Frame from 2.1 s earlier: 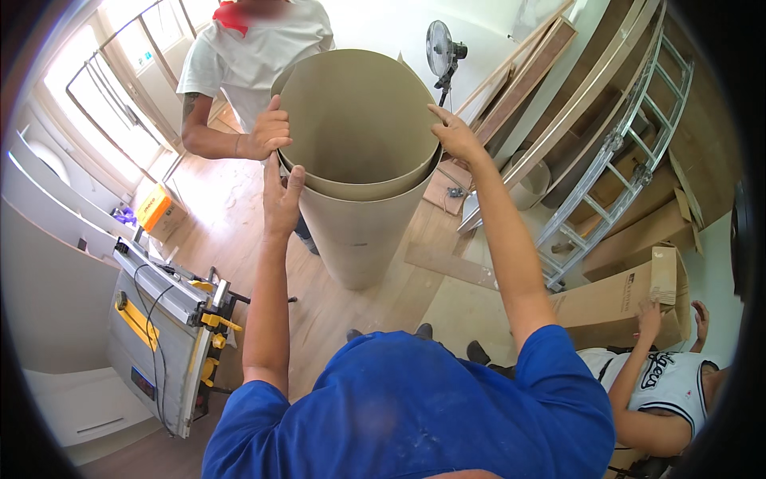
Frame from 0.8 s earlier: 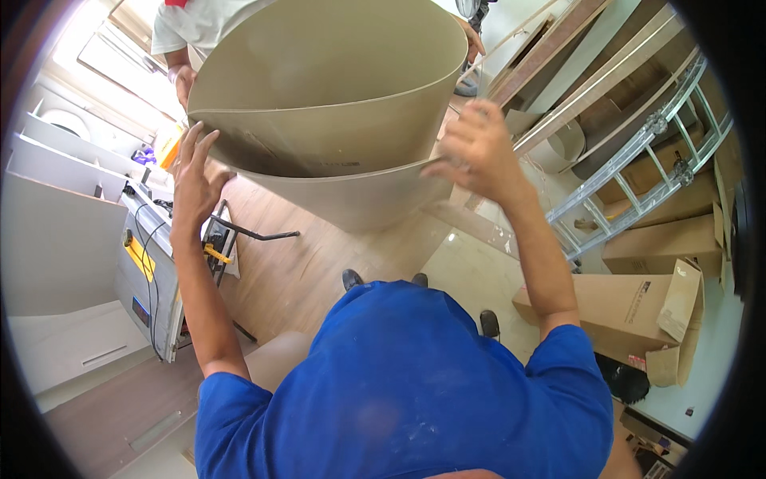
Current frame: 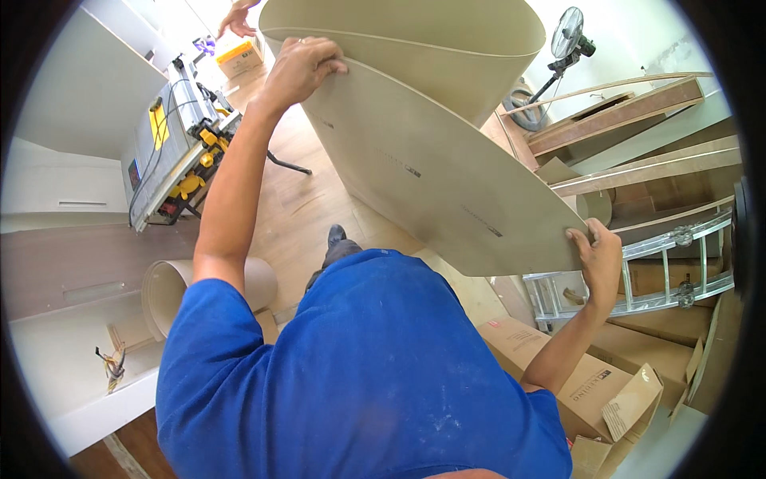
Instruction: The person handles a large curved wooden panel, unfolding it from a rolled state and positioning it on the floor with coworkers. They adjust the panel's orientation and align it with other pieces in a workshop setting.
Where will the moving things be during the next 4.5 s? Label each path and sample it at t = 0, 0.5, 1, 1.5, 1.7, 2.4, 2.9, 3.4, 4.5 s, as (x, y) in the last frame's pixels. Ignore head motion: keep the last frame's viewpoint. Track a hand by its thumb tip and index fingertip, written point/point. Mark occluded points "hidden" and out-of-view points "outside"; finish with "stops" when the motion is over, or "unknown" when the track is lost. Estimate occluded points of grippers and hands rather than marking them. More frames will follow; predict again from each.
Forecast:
large flexible beige laminate sheet: (413, 120) (456, 167) (458, 213) (417, 182) (441, 169) (497, 200) (492, 172) (497, 202) (391, 253)
left hand: (342, 64)/(334, 60) (353, 49)/(354, 25) (460, 201)/(477, 176) (512, 238)/(510, 225) (513, 223)/(510, 210) (555, 253)/(552, 246) (536, 247)/(529, 237) (472, 203)/(445, 172) (389, 352)/(382, 316)
right hand: (574, 233)/(587, 236) (567, 277)/(566, 266) (568, 306)/(558, 279) (564, 297)/(533, 279) (564, 288)/(549, 270) (551, 276)/(547, 259) (542, 257)/(527, 248) (544, 245)/(537, 236) (424, 359)/(406, 319)

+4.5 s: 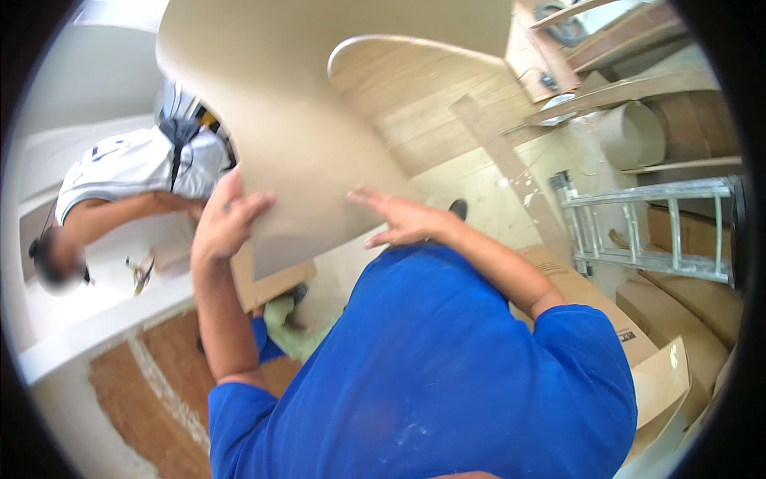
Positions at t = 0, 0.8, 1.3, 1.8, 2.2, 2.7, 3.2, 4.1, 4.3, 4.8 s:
large flexible beige laminate sheet: (299, 108) (198, 94) (228, 71) (241, 64) (368, 8) outside outside outside outside outside
left hand: (269, 195)/(274, 162) (177, 319)/(168, 307) (179, 351)/(170, 338) (56, 268)/(40, 222) outside (619, 38)/(605, 32) (452, 137)/(451, 152) (420, 121)/(423, 118) stops
right hand: (371, 243)/(355, 195) (353, 195)/(353, 179) (350, 167)/(350, 163) (308, 161)/(323, 147) (401, 196)/(410, 119) (490, 125)/(489, 119) (540, 49)/(534, 41) (544, 39)/(539, 37) (544, 48)/(541, 46) (524, 40)/(521, 38)

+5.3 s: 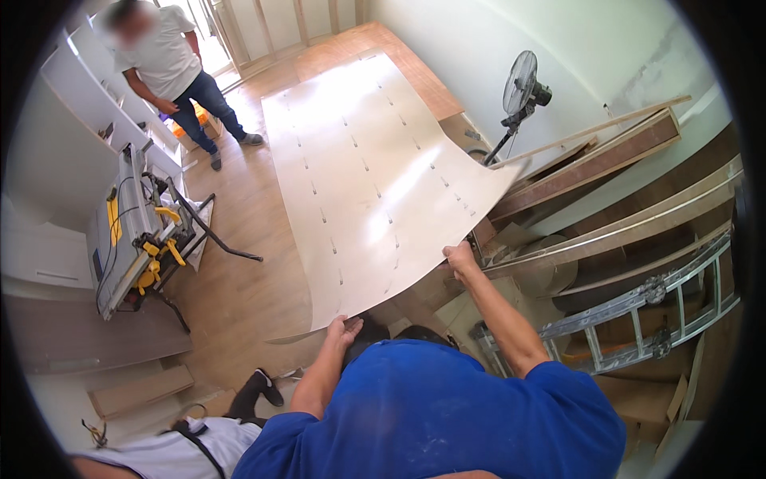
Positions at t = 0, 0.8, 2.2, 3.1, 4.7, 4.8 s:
large flexible beige laminate sheet: (365, 186) (353, 170) (346, 198) (364, 174) (353, 180) (354, 177)
left hand: (344, 315)/(349, 314) (319, 313)/(319, 306) (323, 353)/(331, 360) (344, 327)/(332, 319) (315, 345)/(313, 342) (316, 345)/(314, 342)
right hand: (444, 250)/(441, 241) (423, 207)/(418, 205) (442, 239)/(440, 233) (421, 246)/(415, 245) (366, 259)/(366, 254) (368, 259)/(368, 253)

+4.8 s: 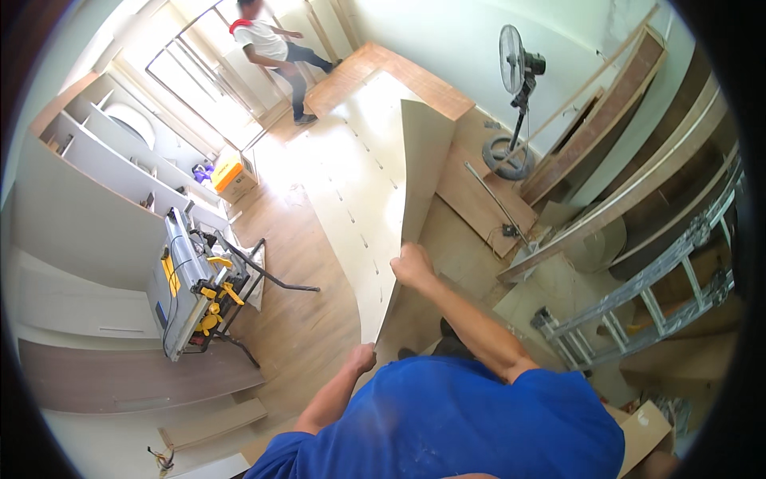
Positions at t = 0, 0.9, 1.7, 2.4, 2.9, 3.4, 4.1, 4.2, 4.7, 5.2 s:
large flexible beige laminate sheet: (373, 192) (372, 184) (360, 179) (332, 228) (316, 254) (306, 276) (309, 298) (317, 292) (337, 271) (343, 247)
left hand: (373, 354)/(371, 352) (373, 343)/(374, 343) (362, 359)/(363, 357) (366, 401)/(366, 396) (262, 207)/(294, 217) (260, 309)/(253, 300) (294, 453)/(285, 448) (304, 463)/(298, 452) (352, 465)/(345, 455) (333, 286)/(321, 286)
right hand: (398, 261)/(398, 256) (408, 243)/(410, 249) (394, 270)/(401, 277) (335, 361)/(338, 334) (331, 394)/(331, 365) (344, 396)/(344, 377) (285, 245)/(303, 231) (295, 249)/(302, 246) (346, 321)/(342, 297) (351, 358)/(343, 333)

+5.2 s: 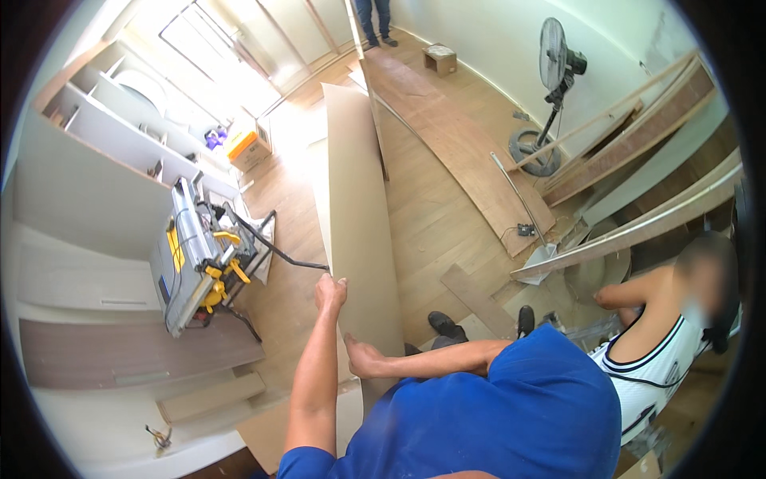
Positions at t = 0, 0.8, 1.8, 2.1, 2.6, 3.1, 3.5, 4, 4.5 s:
large flexible beige laminate sheet: (359, 239) (317, 270) (195, 419) outside (195, 466) (241, 414) (244, 445) (259, 441) (256, 446)
left hand: (345, 280)/(331, 278) (319, 395)/(314, 398) unknown
right hand: (356, 358)/(351, 330) (298, 233)/(273, 201) (150, 319)/(149, 309) (193, 250)/(185, 247) (182, 324)/(173, 319) (184, 400)/(179, 398) (209, 423)/(201, 418) (229, 425)/(222, 420) (238, 416)/(233, 411)

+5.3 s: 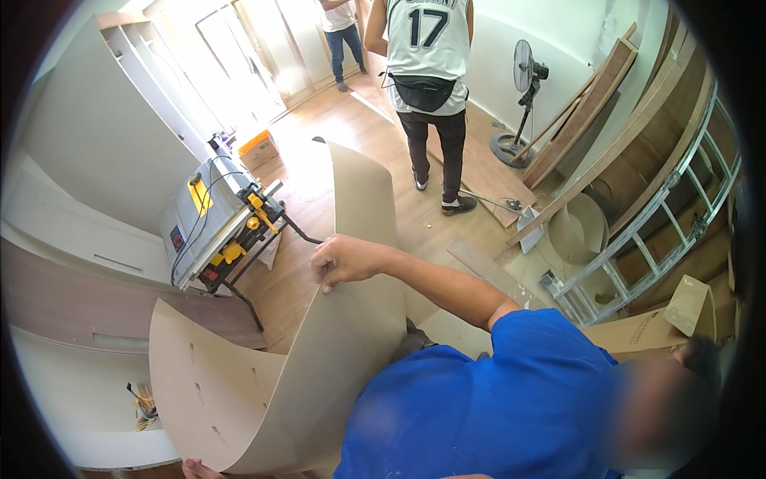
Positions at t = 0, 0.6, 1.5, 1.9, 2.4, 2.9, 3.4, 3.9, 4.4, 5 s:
large flexible beige laminate sheet: (335, 341) (330, 344) (327, 352) (303, 368) (319, 347) (322, 336) (335, 319) (337, 325) (323, 348) (313, 364)
left hand: (184, 461)/(195, 459) (187, 467)/(194, 463) (186, 463)/(202, 467) (194, 461)/(204, 461) (192, 467)/(203, 467) (175, 450)/(189, 452) (182, 449)/(191, 447) (186, 447)/(199, 450) (191, 460)/(205, 461) (194, 465)/(208, 467)
right hand: (328, 288)/(323, 279) (318, 292)/(313, 285) (318, 289)/(312, 279) (321, 282)/(314, 271) (310, 284)/(304, 276) (307, 285)/(300, 276) (315, 279)/(307, 269) (321, 274)/(316, 265) (322, 278)/(316, 270) (322, 280)/(315, 271)

